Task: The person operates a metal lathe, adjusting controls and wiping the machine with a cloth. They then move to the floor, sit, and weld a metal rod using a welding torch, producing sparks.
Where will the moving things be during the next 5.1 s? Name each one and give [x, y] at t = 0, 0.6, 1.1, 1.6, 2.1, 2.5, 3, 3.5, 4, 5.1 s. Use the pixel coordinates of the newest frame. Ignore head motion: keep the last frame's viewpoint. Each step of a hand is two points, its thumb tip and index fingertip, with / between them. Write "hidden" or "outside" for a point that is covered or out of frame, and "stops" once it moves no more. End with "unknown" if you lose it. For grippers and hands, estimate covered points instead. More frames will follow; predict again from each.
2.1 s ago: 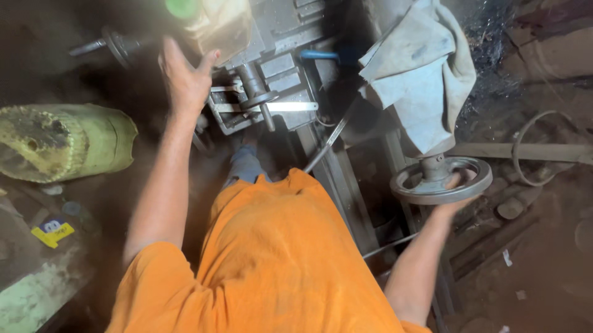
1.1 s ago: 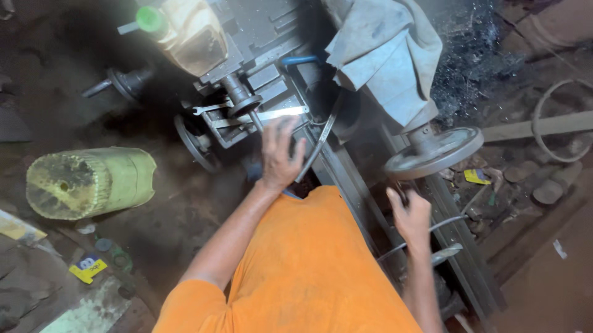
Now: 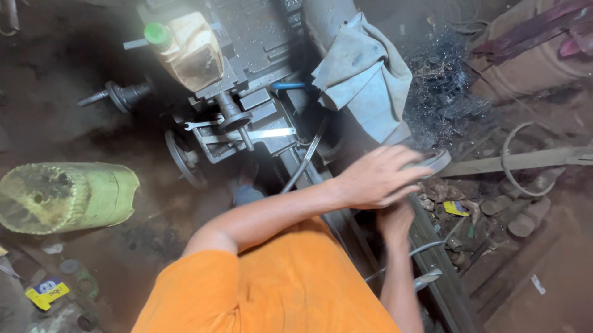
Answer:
metal tailstock handwheel: [417, 166] [410, 170] [411, 171] [411, 173] [407, 176] [407, 164] [412, 168] stops
left hand: [413, 190]/[428, 167] [353, 149]/[362, 132] [408, 77]/[399, 67] [401, 74]/[390, 65] [398, 77]/[389, 69] [400, 71]/[390, 65] stops
right hand: [386, 191]/[395, 184] [378, 195]/[379, 200] [375, 196]/[383, 198] [384, 194]/[386, 197] [387, 198]/[390, 201] [402, 193]/[408, 197] [409, 201]/[410, 204] [384, 199]/[392, 205] [377, 198]/[386, 200] [441, 166]/[445, 164]

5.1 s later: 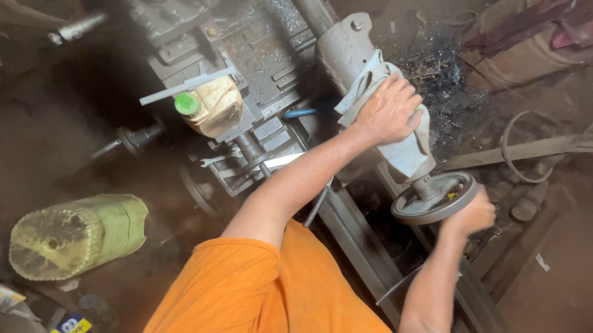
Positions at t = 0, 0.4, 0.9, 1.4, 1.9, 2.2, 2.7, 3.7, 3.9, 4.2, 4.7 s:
right hand: [464, 194]/[467, 191] [427, 203]/[437, 199] [445, 205]/[453, 199] [467, 198]/[468, 199] [463, 200]/[467, 201] [409, 234]/[415, 238] [489, 216]/[485, 223] [412, 221]/[414, 217] [476, 207]/[482, 208] [404, 228]/[410, 234] [407, 229]/[415, 229]

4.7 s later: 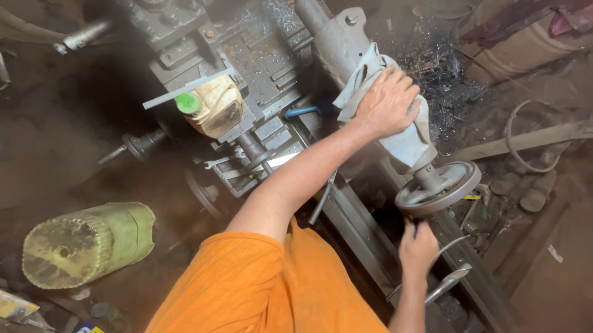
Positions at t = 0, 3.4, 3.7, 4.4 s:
light grey cloth: [385, 105] hidden [387, 205] [422, 252]
left hand: [419, 100]/[410, 95] [35, 58]/[31, 42] [239, 185]/[244, 164] [414, 276]/[420, 250]

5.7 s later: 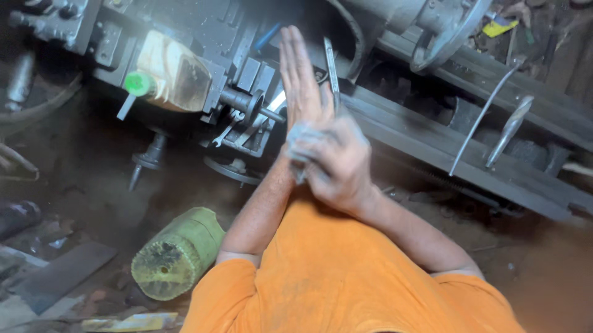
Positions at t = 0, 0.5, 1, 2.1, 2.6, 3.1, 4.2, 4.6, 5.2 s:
metal tailstock handwheel: [452, 28] [452, 28] [452, 28] [452, 28] [452, 28] [455, 13] [454, 10] [467, 20] outside
light grey cloth: [313, 146] [447, 33] [309, 89] [293, 93] [242, 56] [243, 58] [239, 52] stops
left hand: [333, 77]/[299, 26] [326, 95]/[370, 44] [235, 71]/[303, 26] [287, 100]/[285, 77] [278, 78]/[274, 67] [288, 73]/[275, 54] outside outside outside
right hand: [305, 147]/[301, 133] outside [308, 98]/[296, 75] [327, 136]/[334, 103] [434, 111]/[436, 100] [419, 73]/[441, 73] outside outside [445, 18]/outside

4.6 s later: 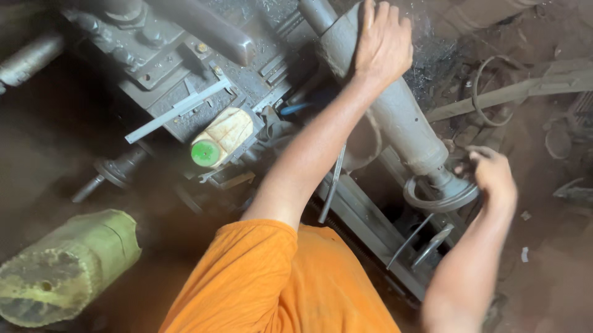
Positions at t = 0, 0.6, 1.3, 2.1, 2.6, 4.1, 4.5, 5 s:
left hand: [409, 42]/[395, 31] [409, 43]/[396, 35] [409, 42]/[396, 30] [407, 45]/[395, 34] [405, 41]/[393, 31] [310, 30]/[299, 26] outside outside
right hand: [469, 156]/[463, 150] [448, 206]/[475, 202] [460, 157]/[450, 157] [466, 160]/[453, 159] [458, 172]/[455, 164] [420, 217]/[426, 213] [449, 218]/[457, 218] [447, 221]/[449, 218]

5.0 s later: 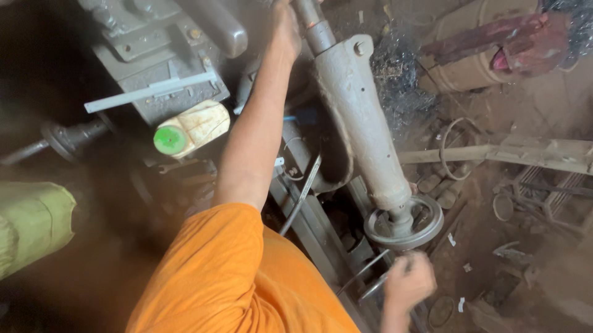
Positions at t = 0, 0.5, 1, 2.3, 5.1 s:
left hand: outside outside outside/[314, 6] [311, 2]/[293, 3] unknown
right hand: [402, 253]/[405, 250] [425, 245]/[425, 246] [428, 243]/[430, 237] [411, 206]/[412, 205] [375, 243]/[379, 250]

